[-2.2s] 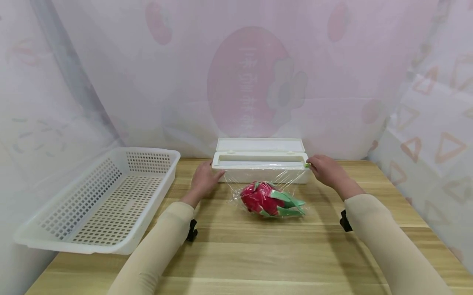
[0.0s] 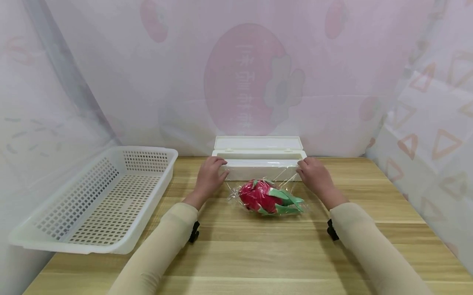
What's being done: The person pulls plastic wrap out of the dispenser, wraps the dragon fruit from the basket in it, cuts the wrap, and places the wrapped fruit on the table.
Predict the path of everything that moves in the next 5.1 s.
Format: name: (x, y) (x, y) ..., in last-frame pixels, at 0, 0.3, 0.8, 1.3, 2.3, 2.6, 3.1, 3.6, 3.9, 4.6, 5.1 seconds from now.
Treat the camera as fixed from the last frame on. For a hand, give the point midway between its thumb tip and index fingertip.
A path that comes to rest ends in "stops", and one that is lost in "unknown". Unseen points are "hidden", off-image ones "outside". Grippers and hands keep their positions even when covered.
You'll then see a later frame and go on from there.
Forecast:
clear plastic wrap sheet: (264, 183) (264, 183) (264, 184) (264, 185) (265, 188) (265, 189) (265, 191) stops
left hand: (221, 168) (222, 169) (223, 170) (224, 169) (223, 169) (222, 171) (220, 172) (219, 173) (219, 174) (220, 176) (221, 182)
right hand: (292, 167) (292, 168) (292, 168) (294, 169) (294, 180) (293, 185) (294, 191) (292, 200) (291, 205) (285, 196) (280, 197)

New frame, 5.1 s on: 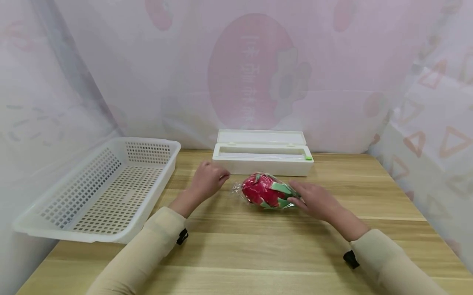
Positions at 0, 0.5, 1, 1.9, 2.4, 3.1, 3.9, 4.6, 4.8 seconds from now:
left hand: (223, 176) (222, 186) (223, 189) (236, 182) (235, 183) (233, 183) (230, 181) (239, 178) (243, 181)

